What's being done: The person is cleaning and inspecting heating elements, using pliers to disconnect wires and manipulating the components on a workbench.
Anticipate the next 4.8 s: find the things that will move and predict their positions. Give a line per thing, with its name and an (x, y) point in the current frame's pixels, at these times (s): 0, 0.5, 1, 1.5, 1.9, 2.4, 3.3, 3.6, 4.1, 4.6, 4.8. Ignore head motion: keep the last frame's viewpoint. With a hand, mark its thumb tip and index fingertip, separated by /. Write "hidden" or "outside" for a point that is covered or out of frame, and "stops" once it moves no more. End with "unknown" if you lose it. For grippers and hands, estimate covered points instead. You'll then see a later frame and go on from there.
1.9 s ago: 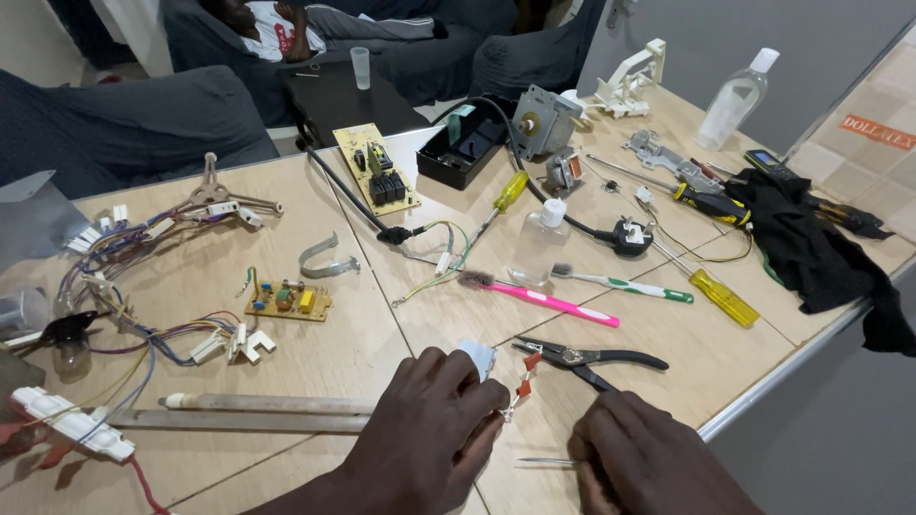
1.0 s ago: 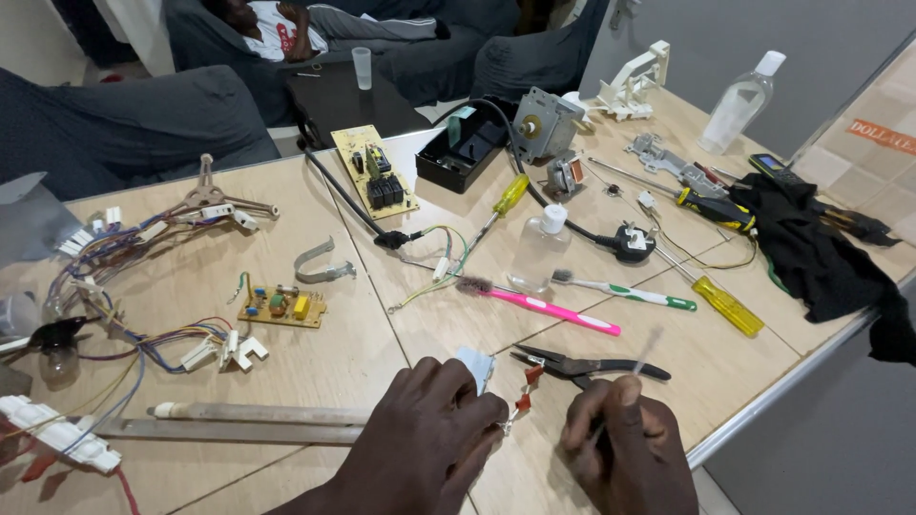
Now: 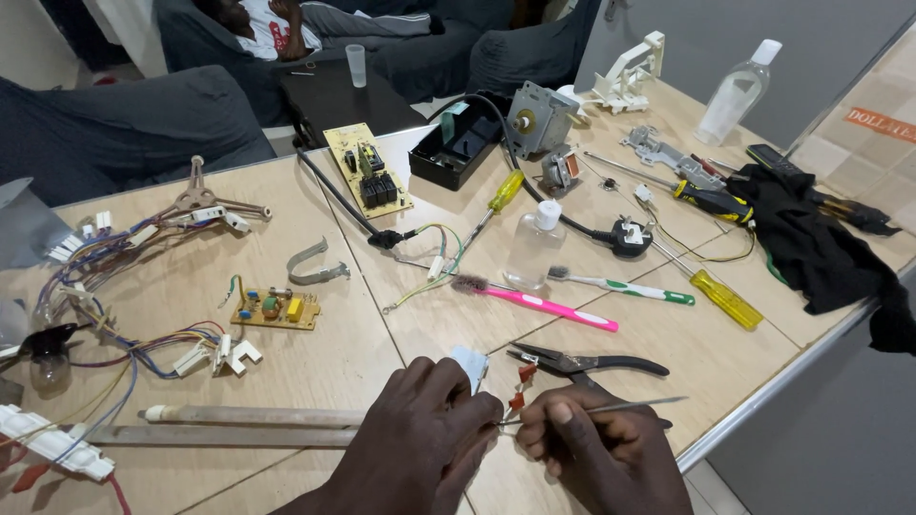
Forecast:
thin metal needle file: (598, 411) (593, 416) (589, 427) (545, 427) (548, 437) (542, 432) (559, 431) (513, 426) (523, 430) (532, 433) (533, 432)
left hand: (495, 437)/(497, 422) (496, 436)/(495, 425) (493, 434)/(494, 426) (482, 437)/(489, 419) (475, 433)/(489, 415) (478, 432)/(489, 417) (489, 432)/(489, 422) (488, 430)/(489, 422) (488, 429)/(487, 416) (479, 430)/(484, 414) (481, 427)/(486, 413)
right hand: (554, 393)/(523, 431) (571, 399)/(558, 417) (594, 428)/(580, 425) (566, 442)/(544, 425) (567, 448)/(544, 426) (556, 439)/(544, 431) (566, 440)/(561, 435) (552, 446)/(518, 436) (547, 445)/(528, 438) (556, 449)/(539, 440) (556, 449)/(540, 441)

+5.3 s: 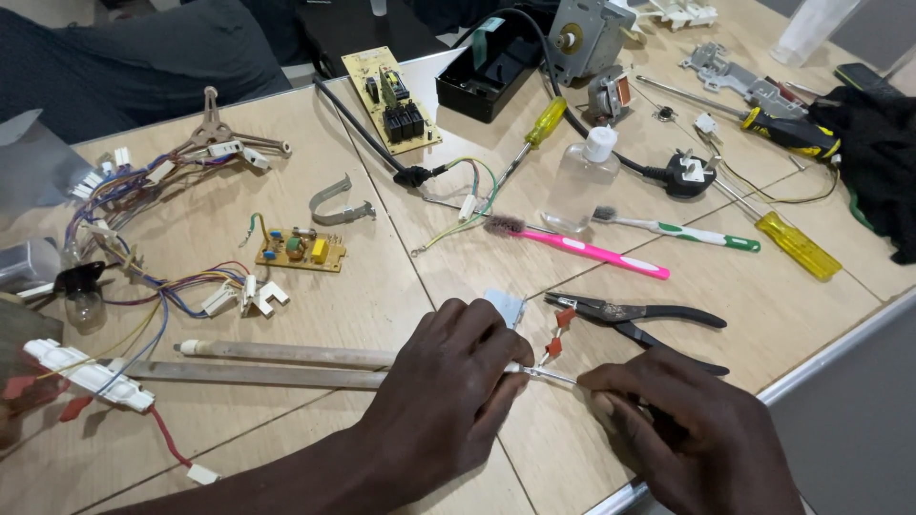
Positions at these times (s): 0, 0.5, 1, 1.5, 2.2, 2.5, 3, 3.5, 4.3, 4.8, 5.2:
thin metal needle file: (574, 382) (564, 377) (567, 374) (541, 371) (545, 374) (545, 369) (550, 366) (556, 373) (551, 375) (574, 349) (550, 324)
right hand: (601, 396)/(580, 389) (592, 387)/(564, 379) (590, 380)/(570, 376) (596, 397)/(550, 370) (597, 390)/(549, 371) (601, 416)/(548, 360) (601, 415)/(554, 353) (601, 397)/(560, 373) (567, 382)/(569, 372) (616, 390)/(586, 355) (558, 340)/(546, 308)

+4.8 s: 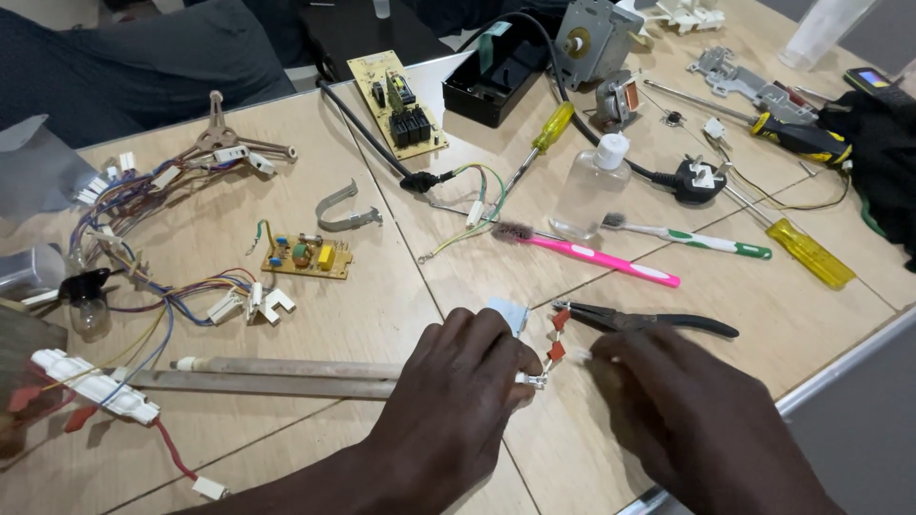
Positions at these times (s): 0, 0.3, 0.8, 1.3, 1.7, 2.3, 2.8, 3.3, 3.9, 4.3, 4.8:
thin metal needle file: (578, 358) (556, 333) (607, 358) stops
twin-tube heating element assembly: (352, 379) (351, 381) (348, 384) (344, 375) (499, 330) stops
black keypad mobile phone: (876, 84) (876, 84) (876, 84) (863, 76) outside outside outside outside stops
left hand: (523, 393)/(533, 373) (534, 389)/(531, 370) (529, 388)/(525, 372) (508, 378)/(515, 376) (499, 382)/(516, 384) (508, 388)/(519, 380) (514, 393)/(517, 383) stops
right hand: (622, 400)/(591, 364) (562, 350)/(551, 317) outside (887, 73)/(913, 69) outside (889, 90)/outside outside outside outside outside outside

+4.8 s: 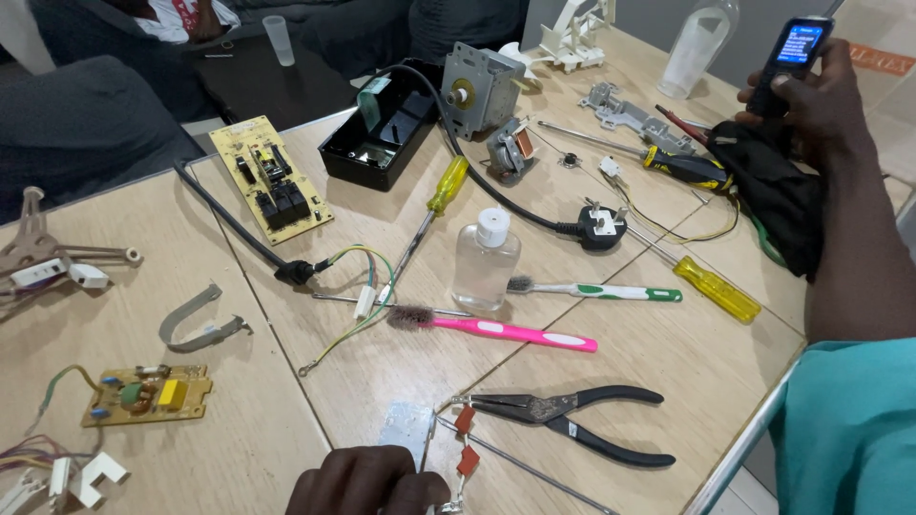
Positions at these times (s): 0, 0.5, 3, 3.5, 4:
twin-tube heating element assembly: (408, 429) (410, 428) outside outside outside
black keypad mobile phone: (790, 64) (787, 67) hidden hidden (684, 128)
left hand: (430, 511)/(432, 509) (421, 501)/(431, 504) (407, 479)/(436, 464) (424, 482)/(437, 463) (431, 510)/(442, 469)

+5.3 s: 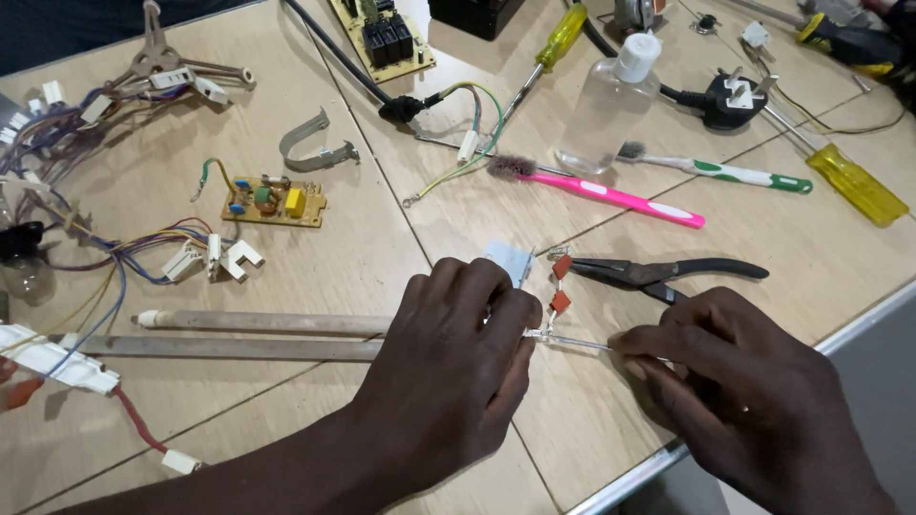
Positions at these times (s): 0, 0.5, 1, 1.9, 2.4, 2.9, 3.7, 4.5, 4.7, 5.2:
thin metal needle file: (630, 353) (601, 346) (605, 351) (587, 349) (600, 348) (601, 342) (562, 333) (554, 329) (559, 339) (559, 330)
right hand: (645, 367)/(619, 345) (634, 367)/(608, 346) (608, 358)/(587, 353) (624, 369)/(601, 345) (625, 361)/(594, 344) (623, 347)/(594, 333) (577, 335)/(590, 336) (564, 328)/(584, 351) (612, 367)/(590, 344) (555, 322)/(586, 351)

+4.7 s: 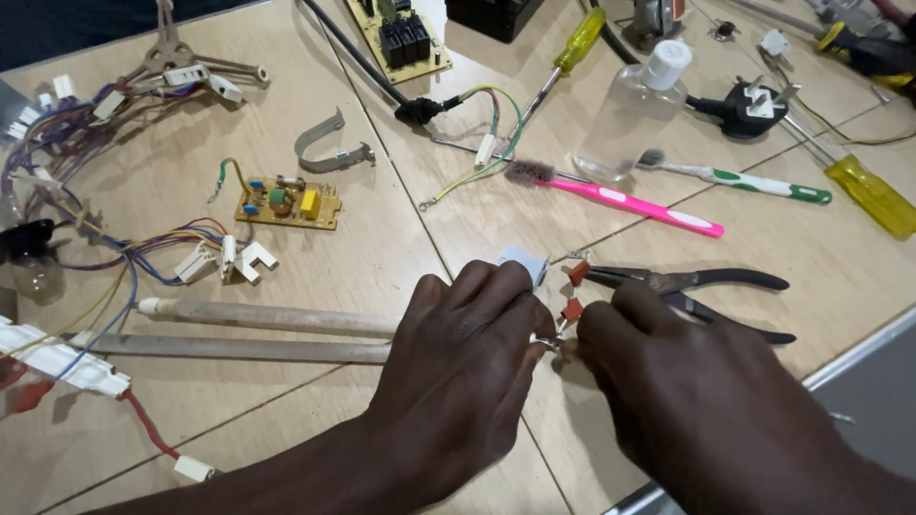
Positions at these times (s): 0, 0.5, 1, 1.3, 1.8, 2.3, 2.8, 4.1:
thin metal needle file: (570, 348) (573, 339) (579, 335) (566, 337) (557, 337) (549, 334) (577, 328) (562, 325)
left hand: (534, 352)/(547, 340) (536, 356)/(546, 340) (533, 353)/(546, 335) (533, 353)/(545, 337) (527, 350)/(541, 337) (534, 350)/(537, 340) (538, 340)/(544, 326) (533, 333)/(535, 318)
right hand: (624, 377)/(602, 354) (570, 332)/(598, 361) (590, 334)/(593, 337) (592, 345)/(583, 342) (576, 380)/(596, 363) (586, 361)/(574, 320) (595, 349)/(568, 331) (595, 344)/(565, 328)

